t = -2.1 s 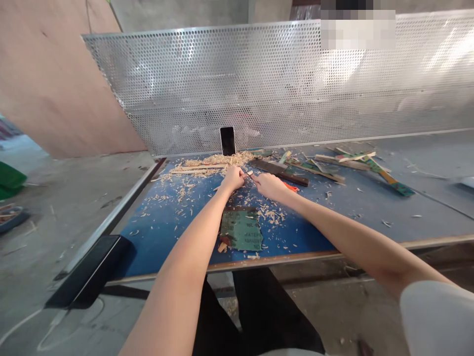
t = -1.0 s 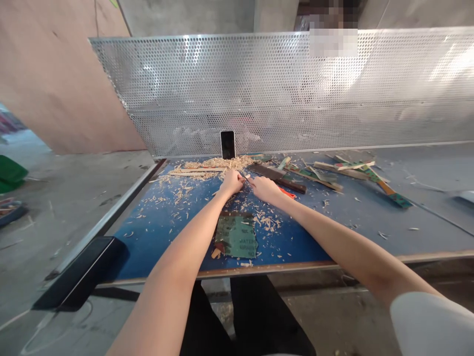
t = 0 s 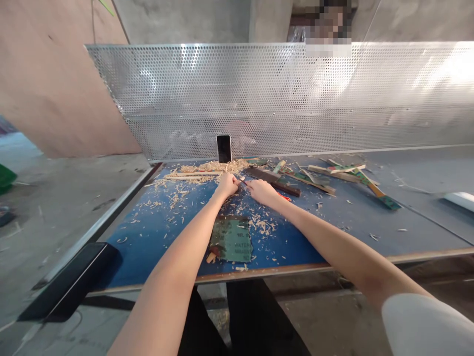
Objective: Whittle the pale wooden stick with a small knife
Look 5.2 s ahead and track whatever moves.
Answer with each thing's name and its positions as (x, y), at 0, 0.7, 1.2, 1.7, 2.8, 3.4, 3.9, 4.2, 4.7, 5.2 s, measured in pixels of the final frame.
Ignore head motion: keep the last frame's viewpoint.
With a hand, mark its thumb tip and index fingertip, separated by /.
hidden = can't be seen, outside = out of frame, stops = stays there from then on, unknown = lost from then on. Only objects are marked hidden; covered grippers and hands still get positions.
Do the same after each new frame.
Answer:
orange utility knife: (284, 198) (284, 198) (284, 198) hidden (238, 188) stops
right hand: (249, 186)/(247, 188) (249, 186)/(246, 187) (265, 180)/(266, 175) unknown

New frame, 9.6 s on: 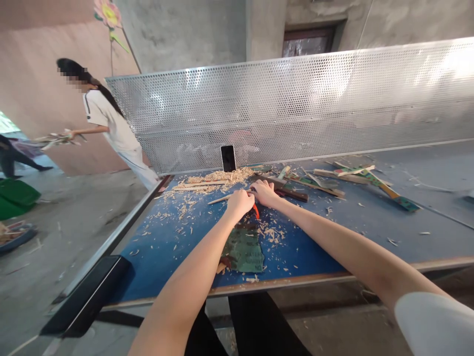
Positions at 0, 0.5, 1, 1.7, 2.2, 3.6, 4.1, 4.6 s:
pale wooden stick: (226, 198) (238, 192) (245, 186) (253, 191) (252, 190) hidden (246, 190) (250, 179)
orange utility knife: (256, 210) (246, 212) (242, 200) (238, 184) (247, 194) (254, 196) (258, 190) (261, 183)
small thin dark knife: hidden hidden hidden hidden hidden hidden (230, 183) (241, 202)
left hand: (249, 195)/(248, 200) (250, 193)/(247, 200) (248, 192)/(247, 196) (244, 184)/(242, 191) (249, 180)/(257, 186) (245, 174)/(251, 189) (226, 204)/(231, 190) (237, 204)/(238, 208)
right hand: (250, 190)/(250, 191) (255, 188)/(256, 190) (260, 188)/(261, 190) (266, 190)/(269, 188) (254, 190)/(255, 193) (246, 196)/(248, 188) (255, 190)/(256, 187) (257, 178)/(258, 178)

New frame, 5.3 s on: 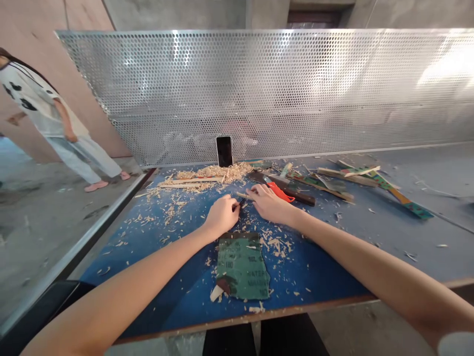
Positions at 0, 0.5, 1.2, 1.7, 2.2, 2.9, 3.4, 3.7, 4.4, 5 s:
right hand: (254, 201)/(245, 193) (261, 201)/(245, 191) (261, 208)/(247, 193) (256, 205)/(246, 195) (256, 207)/(244, 197) (255, 195)/(255, 190) (249, 204)/(250, 203) (251, 204)/(249, 196) (252, 206)/(246, 197) (251, 206)/(244, 201)

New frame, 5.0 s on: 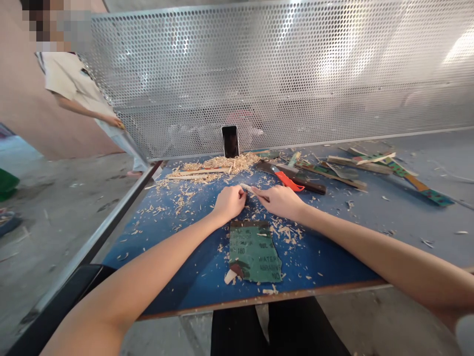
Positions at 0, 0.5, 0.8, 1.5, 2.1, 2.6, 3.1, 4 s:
pale wooden stick: (250, 189) (252, 186) (254, 185) (267, 157) (263, 159) (261, 162) (255, 176) (255, 176)
small thin dark knife: (244, 193) (244, 192) (245, 191) (239, 177) (241, 177) (242, 175) (240, 187) (240, 189)
left hand: (245, 194)/(244, 200) (244, 194)/(244, 200) (244, 194)/(243, 199) (239, 186)/(241, 188) (241, 181)/(242, 190) (241, 180)/(238, 191) (238, 192)/(235, 192) (239, 192)/(241, 189)
right hand: (260, 195)/(252, 189) (261, 194)/(254, 188) (263, 192)/(255, 185) (275, 171)/(274, 156) (273, 174)/(270, 158) (271, 176)/(268, 162) (264, 185)/(258, 175) (264, 184)/(259, 175)

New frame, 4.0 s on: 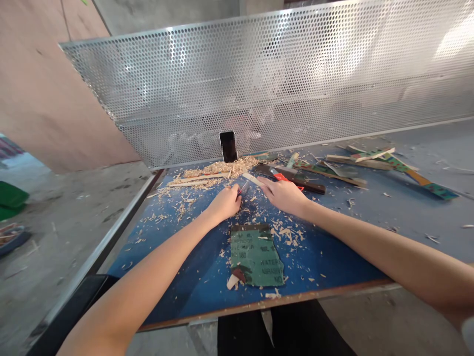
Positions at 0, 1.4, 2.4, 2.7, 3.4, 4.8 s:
pale wooden stick: (254, 180) (251, 187) stops
right hand: (263, 187)/(258, 178) (261, 193)/(254, 186) (261, 196)/(251, 190) (262, 197)/(251, 189) (262, 195)/(251, 188) (267, 205)/(251, 191)

